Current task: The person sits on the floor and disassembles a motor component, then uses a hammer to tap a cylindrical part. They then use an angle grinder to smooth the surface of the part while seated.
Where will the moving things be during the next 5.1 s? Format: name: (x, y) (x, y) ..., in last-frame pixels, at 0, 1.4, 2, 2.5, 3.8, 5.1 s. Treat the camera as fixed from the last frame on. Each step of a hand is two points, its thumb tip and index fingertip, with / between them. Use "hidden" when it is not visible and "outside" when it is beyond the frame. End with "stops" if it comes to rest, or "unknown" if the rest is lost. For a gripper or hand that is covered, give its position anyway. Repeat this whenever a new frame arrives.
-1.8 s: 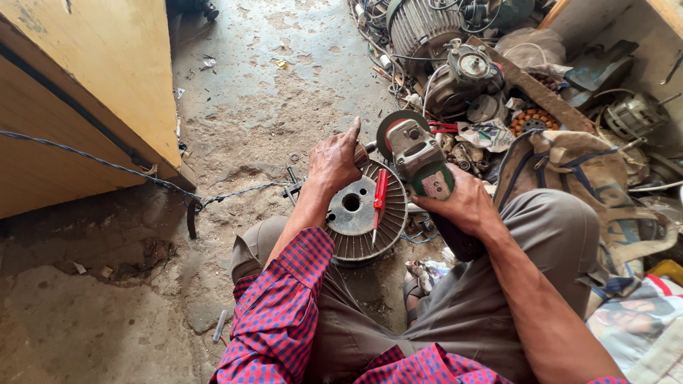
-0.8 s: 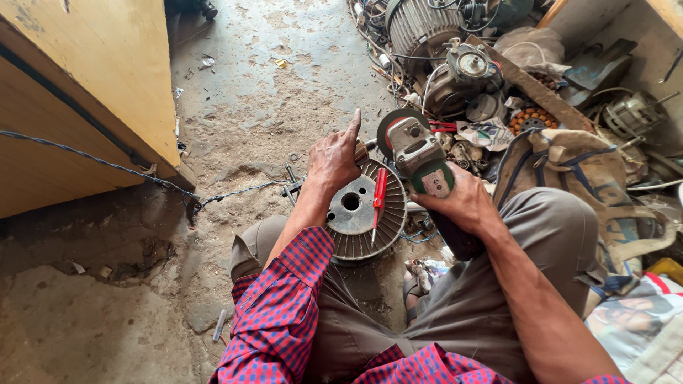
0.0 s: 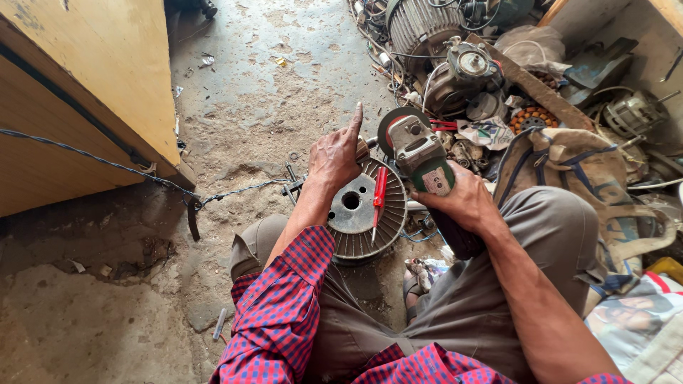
green angle grinder: (429, 167) (451, 152) (461, 147) (471, 147) (403, 201) (387, 200)
cylindrical motor rotor with shaft: (360, 150) (357, 149) (353, 154) (356, 188) (299, 188) (305, 190)
left hand: (357, 159)/(359, 100) (358, 161)/(355, 99) (360, 154)/(332, 121) (374, 194)/(342, 146) (316, 204)/(283, 155) (312, 204)/(291, 163)
right hand: (417, 197)/(431, 173) (436, 176)/(445, 164) (447, 174)/(448, 162) (463, 175)/(456, 168) (396, 241)/(402, 207) (378, 235)/(388, 201)

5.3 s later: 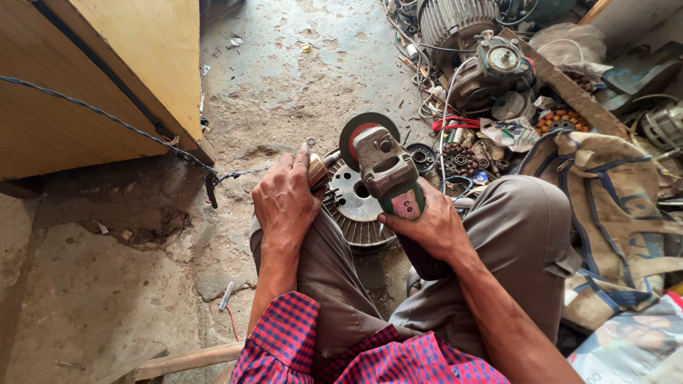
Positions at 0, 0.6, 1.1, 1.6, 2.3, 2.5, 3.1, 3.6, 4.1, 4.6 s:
left hand: (318, 186)/(304, 145) (315, 183)/(304, 145) (320, 185)/(304, 145) (333, 184)/(304, 141) (328, 189)/(305, 143) (327, 189)/(305, 142) (331, 184)/(301, 134) (329, 185)/(303, 128) stops

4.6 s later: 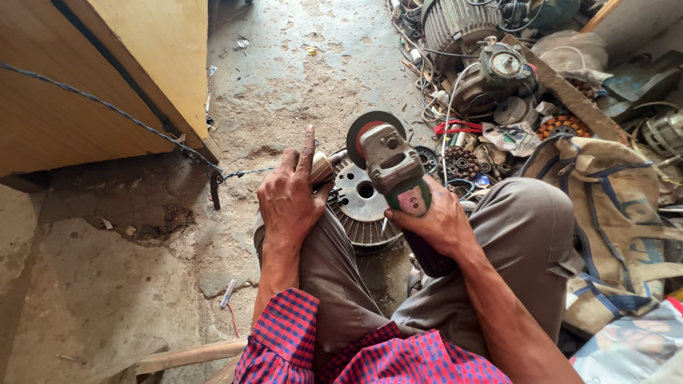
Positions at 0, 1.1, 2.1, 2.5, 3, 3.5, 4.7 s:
left hand: (332, 187)/(309, 126) (331, 177)/(297, 125) (331, 175)/(295, 122) (330, 184)/(297, 122) (331, 187)/(305, 125) (331, 187)/(294, 133) (335, 190)/(305, 131)

